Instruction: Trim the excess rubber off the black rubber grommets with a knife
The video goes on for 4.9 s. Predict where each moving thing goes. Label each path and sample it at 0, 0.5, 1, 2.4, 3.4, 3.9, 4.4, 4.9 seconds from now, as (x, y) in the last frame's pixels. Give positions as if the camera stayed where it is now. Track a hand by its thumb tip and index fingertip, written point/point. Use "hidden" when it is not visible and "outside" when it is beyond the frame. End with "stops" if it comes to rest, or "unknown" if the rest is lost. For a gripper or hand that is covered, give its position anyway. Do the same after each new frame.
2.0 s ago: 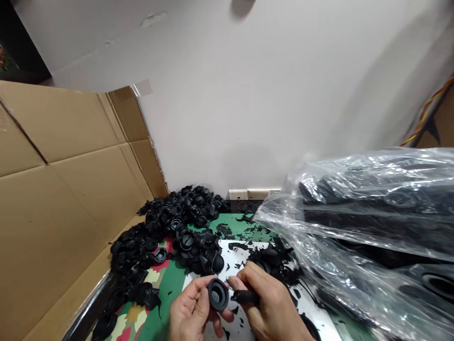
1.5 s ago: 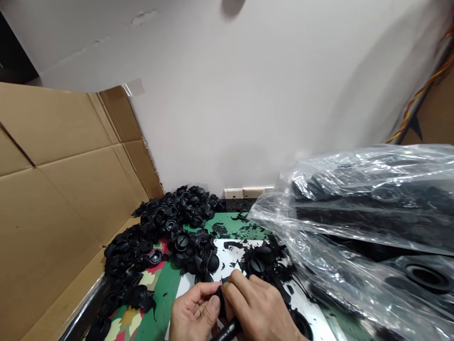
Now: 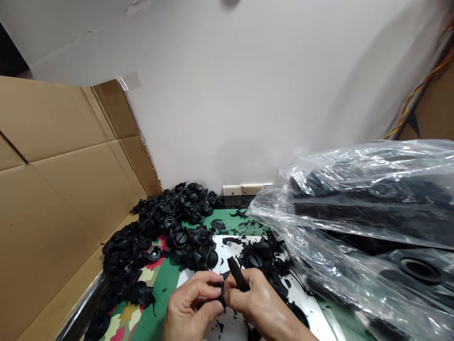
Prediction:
black-handled trimming knife: (238, 276) (242, 274) (240, 279) (242, 270) (241, 269) (244, 266) (246, 267) (236, 281)
black rubber grommet: (222, 295) (202, 283) (205, 289) (213, 300) (215, 303) (212, 302) (211, 300) (211, 295)
left hand: (226, 303)/(221, 302) (195, 275)/(194, 271) (204, 282)/(202, 277) (211, 286)/(213, 288) (215, 286)/(215, 289) (211, 286)/(210, 288) (208, 287)/(208, 286) (205, 286)/(206, 283)
right hand: (230, 296)/(233, 301) (232, 280)/(232, 289) (234, 279)/(227, 279) (234, 284)/(229, 288) (235, 288)/(228, 287) (232, 275)/(238, 283) (232, 273)/(232, 279) (213, 284)/(219, 312)

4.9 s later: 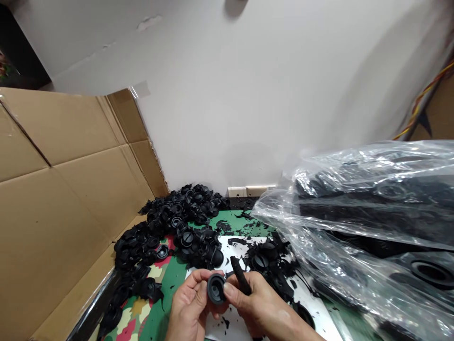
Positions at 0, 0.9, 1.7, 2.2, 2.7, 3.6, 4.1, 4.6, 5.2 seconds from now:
black-handled trimming knife: (241, 277) (244, 272) (244, 273) (246, 269) (245, 268) (245, 269) (244, 273) (243, 275) (249, 265)
black rubber grommet: (217, 289) (221, 285) (225, 281) (223, 280) (225, 276) (227, 284) (225, 286) (228, 285) (229, 279)
left hand: (212, 279)/(213, 278) (210, 286)/(219, 284) (214, 277)/(223, 290) (217, 272)/(218, 287) (207, 270)/(203, 296) (213, 283)/(223, 286) (213, 283)/(222, 294) (216, 280)/(226, 292) (219, 273)/(224, 289)
right hand: (219, 278)/(225, 306) (224, 273)/(231, 288) (223, 272)/(234, 288) (227, 270)/(232, 285) (225, 267)/(228, 280) (222, 274)/(238, 287) (221, 282)/(231, 289) (225, 283)/(233, 288) (230, 270)/(244, 284)

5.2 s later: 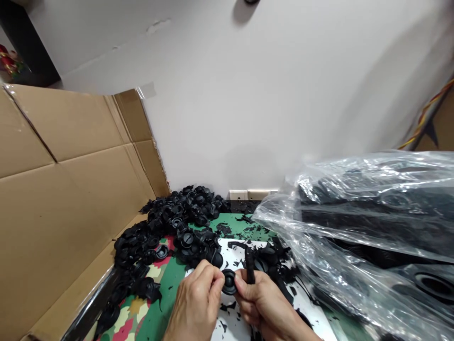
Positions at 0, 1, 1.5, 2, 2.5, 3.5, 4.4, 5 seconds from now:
black-handled trimming knife: (250, 268) (251, 266) (252, 267) (253, 267) (255, 261) (251, 265) (254, 268) (248, 278)
black rubber grommet: (228, 281) (230, 282) (229, 283) (233, 282) (233, 273) (228, 278) (214, 278) (222, 283)
left hand: (219, 275)/(224, 292) (219, 277)/(221, 293) (220, 282)/(226, 294) (222, 282)/(232, 290) (209, 272)/(202, 298) (221, 299)/(218, 261) (215, 294)/(214, 268) (230, 300)/(225, 271)
right hand: (230, 272)/(244, 287) (228, 273)/(246, 286) (229, 267)/(241, 291) (224, 270)/(239, 285) (232, 260)/(244, 284) (232, 265)/(237, 283) (230, 270)/(235, 276) (223, 283)/(230, 286)

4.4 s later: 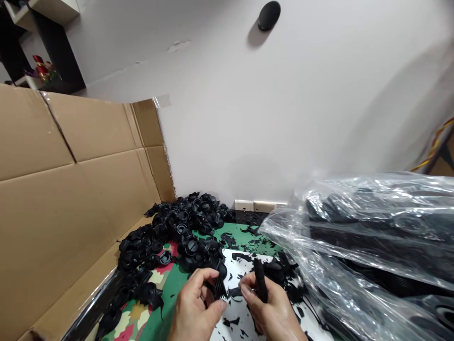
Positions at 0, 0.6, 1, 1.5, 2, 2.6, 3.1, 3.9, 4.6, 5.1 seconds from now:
black-handled trimming knife: (260, 281) (254, 291) (261, 283) (257, 282) (284, 272) (268, 281) (272, 307) (258, 278) (250, 281) (250, 279)
black rubber grommet: (219, 288) (228, 294) (229, 287) (229, 289) (223, 302) (225, 308) (238, 330) (218, 303) (224, 294) (225, 298)
left hand: (219, 305)/(219, 277) (235, 313)/(230, 282) (231, 296)/(225, 279) (231, 291)/(229, 284) (227, 303)/(225, 296) (237, 309)/(233, 307) (242, 325)/(239, 331) (223, 314)/(219, 298) (230, 297)/(218, 270) (232, 311)/(225, 286)
right hand: (236, 282)/(240, 288) (229, 294)/(236, 298) (234, 282)/(244, 296) (231, 283)/(241, 298) (266, 264)/(251, 276) (243, 283)/(242, 285) (251, 291)/(246, 297) (240, 282)/(240, 288) (230, 292)/(237, 307) (232, 289)/(241, 308)

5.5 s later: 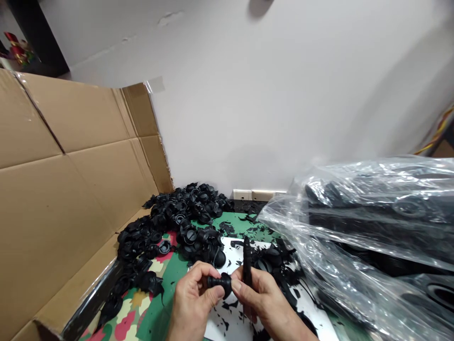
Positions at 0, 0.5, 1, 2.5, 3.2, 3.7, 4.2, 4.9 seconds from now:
black-handled trimming knife: (247, 264) (273, 268) (266, 275) (264, 283) (271, 277) (264, 285) (276, 263) (239, 271)
black rubber grommet: (221, 284) (217, 284) (219, 286) (219, 294) (222, 297) (220, 296) (223, 302) (218, 295)
left hand: (224, 287)/(219, 282) (221, 289)/(219, 284) (224, 290)/(222, 287) (229, 295)/(224, 295) (230, 297)/(226, 298) (237, 294)/(228, 300) (226, 308)/(227, 305) (219, 300)/(218, 268)
right hand: (228, 276)/(236, 292) (246, 270)/(240, 261) (237, 280)/(237, 278) (234, 293)/(232, 291) (243, 281)/(240, 280) (235, 294)/(232, 292) (252, 263)/(251, 267) (224, 285)/(225, 288)

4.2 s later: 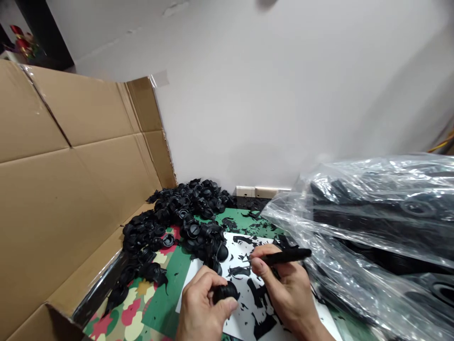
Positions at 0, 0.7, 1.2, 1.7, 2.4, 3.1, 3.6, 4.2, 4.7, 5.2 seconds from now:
black-handled trimming knife: (279, 257) (241, 263) (301, 227) (403, 266) (319, 252) (300, 261) (289, 270) (311, 263) (303, 261) (295, 277)
black rubber grommet: hidden (306, 327) (306, 327) (305, 321) (248, 258) (252, 259) (261, 273) (248, 271) (251, 266) (250, 267)
left hand: (228, 298)/(230, 295) (221, 290)/(221, 261) (236, 264)/(224, 240) (280, 303)/(292, 297) (249, 252)/(244, 262) (251, 260)/(249, 268) (261, 276)/(251, 288) (247, 265)/(242, 275) (251, 267)/(246, 274) (252, 269)/(245, 281)
right hand: (255, 257)/(254, 260) (227, 276)/(228, 280) (289, 242)/(284, 238) (414, 271)/(396, 255) (284, 243)/(277, 240) (270, 253)/(268, 256) (272, 262)/(265, 270) (282, 258)/(274, 259) (274, 256)/(266, 254) (263, 271)/(259, 270)

